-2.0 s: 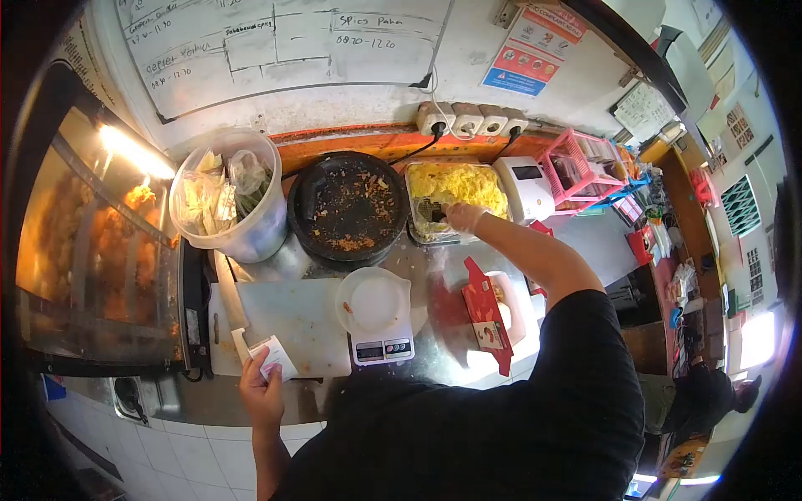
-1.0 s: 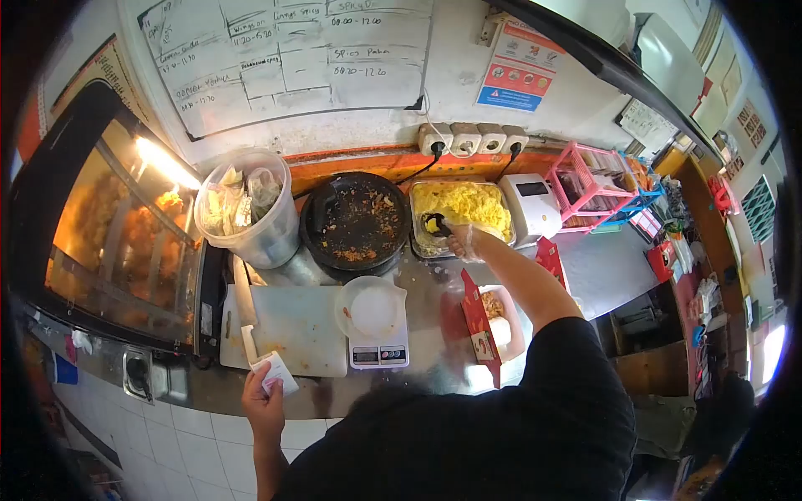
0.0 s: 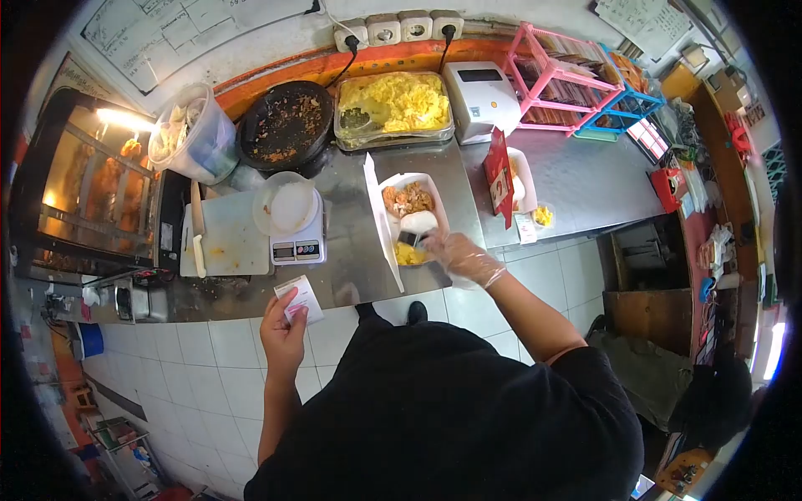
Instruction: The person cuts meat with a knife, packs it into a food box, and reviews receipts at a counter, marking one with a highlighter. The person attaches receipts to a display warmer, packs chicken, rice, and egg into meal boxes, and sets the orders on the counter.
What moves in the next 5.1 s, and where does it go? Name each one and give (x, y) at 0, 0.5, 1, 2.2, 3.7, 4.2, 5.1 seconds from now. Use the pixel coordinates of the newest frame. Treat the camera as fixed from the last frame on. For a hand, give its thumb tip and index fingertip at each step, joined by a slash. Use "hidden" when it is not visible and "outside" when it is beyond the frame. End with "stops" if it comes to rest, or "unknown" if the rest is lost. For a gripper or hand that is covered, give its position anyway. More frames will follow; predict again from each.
white receipt with pink marks: (299, 299) (248, 276) (166, 150) (111, 155) (315, 223) (343, 259) (343, 247)
black serving spoon: (412, 239) (365, 116) (350, 113) (350, 113) (350, 113) (350, 113) hidden
small cup of scrambled egg: (543, 217) (543, 217) (543, 217) (543, 217) (543, 217) (543, 217) (572, 208)
green vegetable garnish: hidden hidden hidden (186, 130) (424, 252) stops
left hand: (304, 310)/(297, 289) (249, 284)/(247, 268) (220, 173)/(167, 143) (93, 181)/(112, 146) (285, 219)/(304, 207) (315, 247)/(334, 240) unknown
right hand: (427, 242)/(428, 238) (371, 119)/(376, 115) (168, 105)/(201, 58) (183, 119)/(189, 114) (426, 238)/(422, 236) (485, 237)/(484, 220) (585, 208)/(586, 208)

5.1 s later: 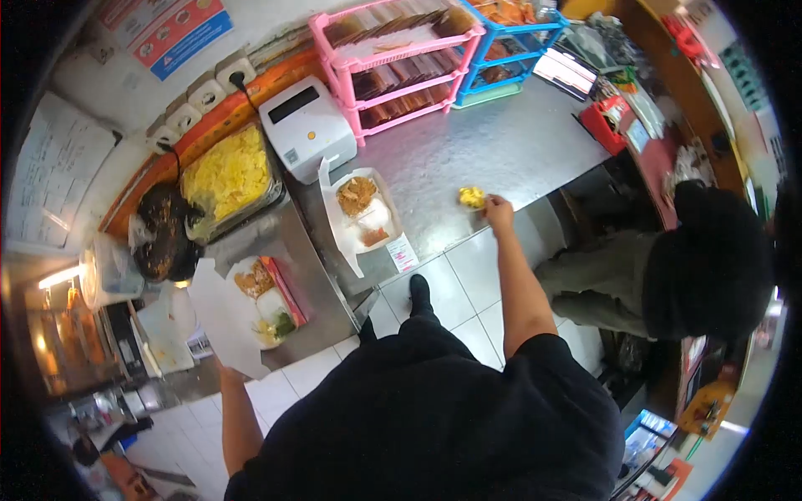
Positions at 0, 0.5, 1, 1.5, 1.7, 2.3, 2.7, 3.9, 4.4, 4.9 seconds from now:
white receipt with pink marks: (184, 376) (160, 388) hidden hidden hidden hidden (420, 189) (400, 255) (386, 265) (377, 274)
meal box with chicken, rice and sambal: (365, 210) (365, 210) (365, 210) (419, 185) (434, 176) (451, 169) (460, 166) stops
small cup of scrambled egg: (472, 198) (493, 167) stops
white receipt with pink marks: (402, 254) (402, 254) (408, 244) (462, 209) (481, 201) (478, 216) (489, 211) stops
right hand: (485, 197)/(489, 195) (412, 264)/(407, 253) (425, 272)/(412, 252) (467, 239)/(464, 222) (478, 229)/(479, 211) (478, 230)/(477, 220) (496, 231)/(497, 216) (497, 222)/(490, 222) (493, 227)/(487, 228) (496, 228)/(489, 228)

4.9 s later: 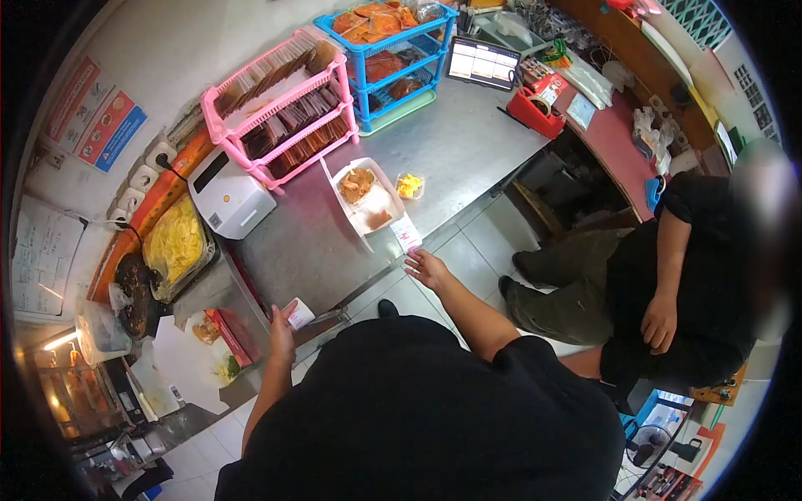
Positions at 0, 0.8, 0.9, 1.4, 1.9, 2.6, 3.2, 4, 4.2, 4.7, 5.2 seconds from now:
white receipt with pink marks: (298, 314) (295, 317) (291, 319) (274, 397) (252, 374) (301, 322) (362, 295) (411, 309) (493, 346) (567, 431) (582, 434)
meal box with chicken, rice and egg: (214, 347) (214, 347) (214, 347) (214, 347) (214, 347) (283, 274) (322, 239) (322, 239) (322, 239) hidden hidden
green vegetable garnish: (229, 368) (229, 368) (229, 368) (229, 368) (229, 368) (289, 304) (332, 270) (332, 270) hidden hidden hidden
left hand: (273, 306)/(299, 303) (268, 310)/(294, 305) (265, 313)/(290, 307) (240, 395)/(267, 384) (239, 370)/(243, 367) (290, 317)/(291, 309) (357, 282)/(362, 285) (411, 328)/(418, 306) (477, 377)/(492, 350) (547, 442)/(559, 432) (570, 424)/(576, 436)
right hand: (415, 249)/(410, 249) (412, 247)/(410, 246) (412, 247)/(409, 246) (415, 241)/(410, 241) (409, 247)/(406, 247) (413, 249)/(408, 249) (460, 289)/(455, 286) (478, 338)/(476, 337) (519, 364)/(515, 361) (543, 448)/(539, 444) (548, 449)/(544, 445)

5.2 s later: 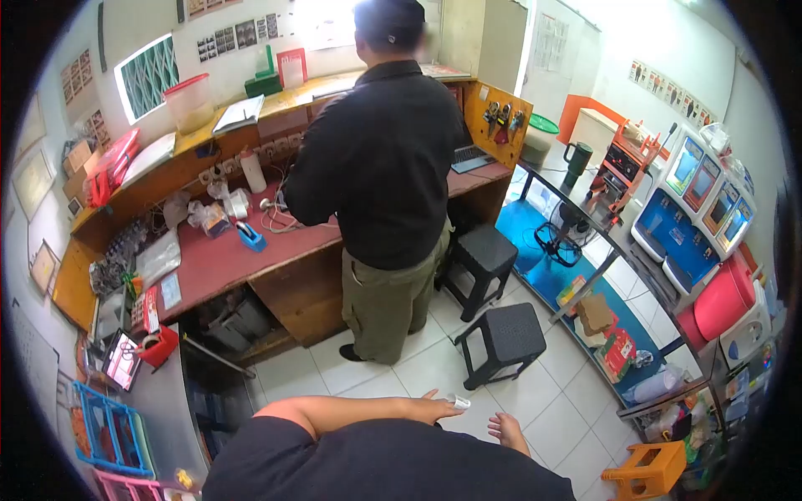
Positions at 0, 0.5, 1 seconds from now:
white receipt with pink marks: (460, 402) (352, 355) (315, 349)
left hand: (428, 428)/(459, 411) (330, 378)/(356, 362) (305, 377)/(319, 352)
right hand: (498, 414)/(495, 414) (422, 358)/(423, 360) (363, 342)/(365, 344)

